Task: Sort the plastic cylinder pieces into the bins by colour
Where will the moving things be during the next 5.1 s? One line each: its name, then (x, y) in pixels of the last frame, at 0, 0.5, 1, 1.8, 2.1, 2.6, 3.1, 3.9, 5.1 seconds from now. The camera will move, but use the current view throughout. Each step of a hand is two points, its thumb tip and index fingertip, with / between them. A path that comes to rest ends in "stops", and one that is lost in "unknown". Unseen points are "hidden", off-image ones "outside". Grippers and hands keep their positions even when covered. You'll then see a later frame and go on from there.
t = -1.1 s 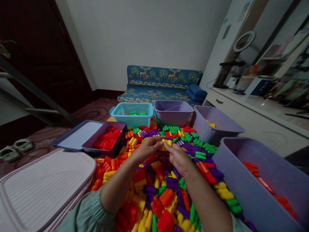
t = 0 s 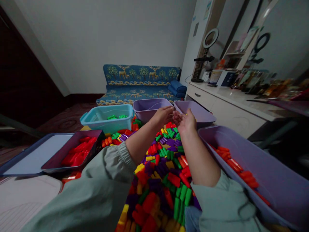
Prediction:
red plastic cylinder piece: hidden (153, 148) (153, 146) (144, 146) (146, 146) (150, 141) (148, 142) (148, 142) (153, 143)
left hand: (175, 107)/(177, 107) (140, 152)/(142, 145) (150, 159)/(151, 143) (140, 149)/(145, 140) (140, 151)/(148, 143) (135, 168)/(138, 158) (133, 145)/(140, 140) (133, 139)/(136, 136) (133, 140)/(136, 135)
right hand: (190, 106)/(181, 107) (153, 148)/(157, 145) (153, 152)/(153, 137) (143, 152)/(143, 137) (142, 149)/(141, 145) (147, 142)/(148, 140) (147, 139)/(148, 140) (147, 140)/(149, 143) (154, 140)/(155, 137)

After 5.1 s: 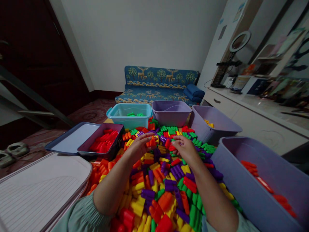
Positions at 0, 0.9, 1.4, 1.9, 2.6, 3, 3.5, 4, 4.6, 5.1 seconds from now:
orange plastic cylinder pieces: (151, 143) (147, 146) (158, 147) (157, 143) (162, 144) (165, 145) (226, 137) hidden hidden hidden
left hand: (152, 138)/(154, 135) (153, 139)/(153, 137) (156, 142)/(158, 138) (154, 148)/(157, 136) (158, 147)/(162, 132) (162, 142)/(166, 132) (151, 132)/(157, 129) (146, 131)/(152, 130) (144, 131)/(148, 129) (145, 151)/(145, 151)
right hand: (172, 141)/(172, 139) (163, 170)/(157, 165) (161, 151)/(161, 145) (160, 147)/(161, 141) (156, 148)/(158, 140) (158, 149)/(159, 140) (229, 130)/(228, 132) (217, 131)/(210, 129) (156, 157)/(154, 155) (169, 145)/(172, 145)

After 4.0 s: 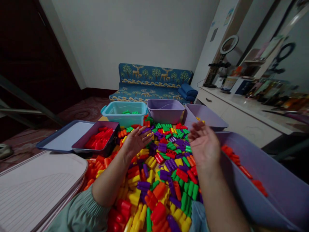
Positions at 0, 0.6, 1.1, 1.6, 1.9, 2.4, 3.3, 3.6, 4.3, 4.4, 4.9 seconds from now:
orange plastic cylinder pieces: hidden hidden (168, 137) (160, 139) (155, 140) (156, 140) (156, 140) (158, 141) (248, 135) (249, 137) hidden
left hand: (142, 128)/(147, 127) (139, 128)/(143, 126) (141, 147)/(141, 147) (144, 151)/(147, 148) (154, 143)/(154, 137) (153, 140)/(154, 133) (155, 143)/(155, 136) (156, 143)/(155, 137) (153, 138)/(151, 137) stops
right hand: (205, 126)/(199, 124) (151, 152)/(150, 150) (163, 140)/(166, 141) unknown

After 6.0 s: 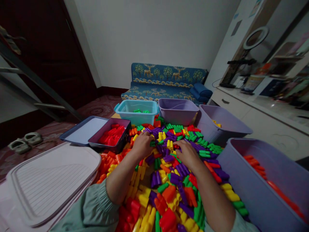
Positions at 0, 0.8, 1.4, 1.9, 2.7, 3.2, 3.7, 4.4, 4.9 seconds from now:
red plastic cylinder piece: hidden (176, 139) (177, 139) (162, 138) hidden hidden hidden hidden hidden
yellow plastic cylinder pieces: hidden hidden hidden hidden (168, 149) (168, 149) (169, 150) (170, 144) (166, 140)
left hand: (151, 147)/(156, 141) (155, 140)/(156, 136) (149, 135)/(153, 131) (165, 138)/(163, 135) (134, 122)/(135, 119) (144, 141)/(141, 138) (145, 142)/(147, 135) (150, 141)/(152, 135) (164, 140)/(163, 133)
right hand: (179, 150)/(173, 144) (176, 139)/(176, 139) (176, 138)/(177, 138) (168, 144)/(168, 135) (174, 140)/(174, 137) (167, 153)/(166, 143) (166, 154)/(167, 147) (166, 147)/(169, 145) (164, 145)/(166, 135)

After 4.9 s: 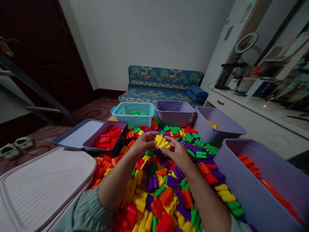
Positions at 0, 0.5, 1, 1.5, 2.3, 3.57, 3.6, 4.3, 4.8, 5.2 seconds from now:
purple plastic cylinder pieces: hidden hidden hidden hidden hidden hidden hidden (169, 148) (163, 144) (164, 144)
left hand: (161, 142)/(159, 135) (160, 141)/(158, 136) (162, 140)/(160, 137) (162, 140)/(162, 137) (158, 143)/(157, 139) (157, 137)/(158, 138) (158, 138)/(158, 137) (157, 135)/(159, 135) (167, 149)/(167, 141) (166, 145)/(165, 140)
right hand: (161, 147)/(162, 137) (160, 150)/(162, 138) (163, 146)/(164, 140) (162, 145)/(163, 142) (226, 118)/(216, 116) (170, 154)/(162, 144) (170, 154)/(163, 145) (168, 151)/(166, 147) (166, 150)/(163, 141) (163, 150)/(161, 138)

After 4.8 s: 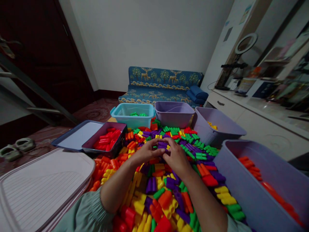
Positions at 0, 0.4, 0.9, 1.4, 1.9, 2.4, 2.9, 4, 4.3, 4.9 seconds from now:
purple plastic cylinder pieces: (163, 145) (163, 145) (166, 147) (175, 102) hidden hidden hidden hidden hidden hidden
purple plastic cylinder piece: hidden hidden hidden hidden hidden hidden hidden (186, 145) (179, 148) (179, 147)
left hand: (166, 150)/(166, 142) (165, 147)/(165, 141) (165, 146)/(165, 144) (171, 98)/(171, 98) (160, 143)/(163, 138) (158, 149)/(160, 143) (155, 154)/(160, 149) (156, 153)/(159, 150) (156, 152)/(159, 148) (152, 146)/(149, 133)
right hand: (165, 151)/(162, 142) (162, 152)/(160, 140) (163, 150)/(163, 144) (177, 100)/(174, 104) (168, 143)/(166, 136) (170, 151)/(167, 147) (163, 162)/(163, 155) (189, 149)/(185, 144) (180, 150)/(173, 143) (180, 152)/(179, 144)

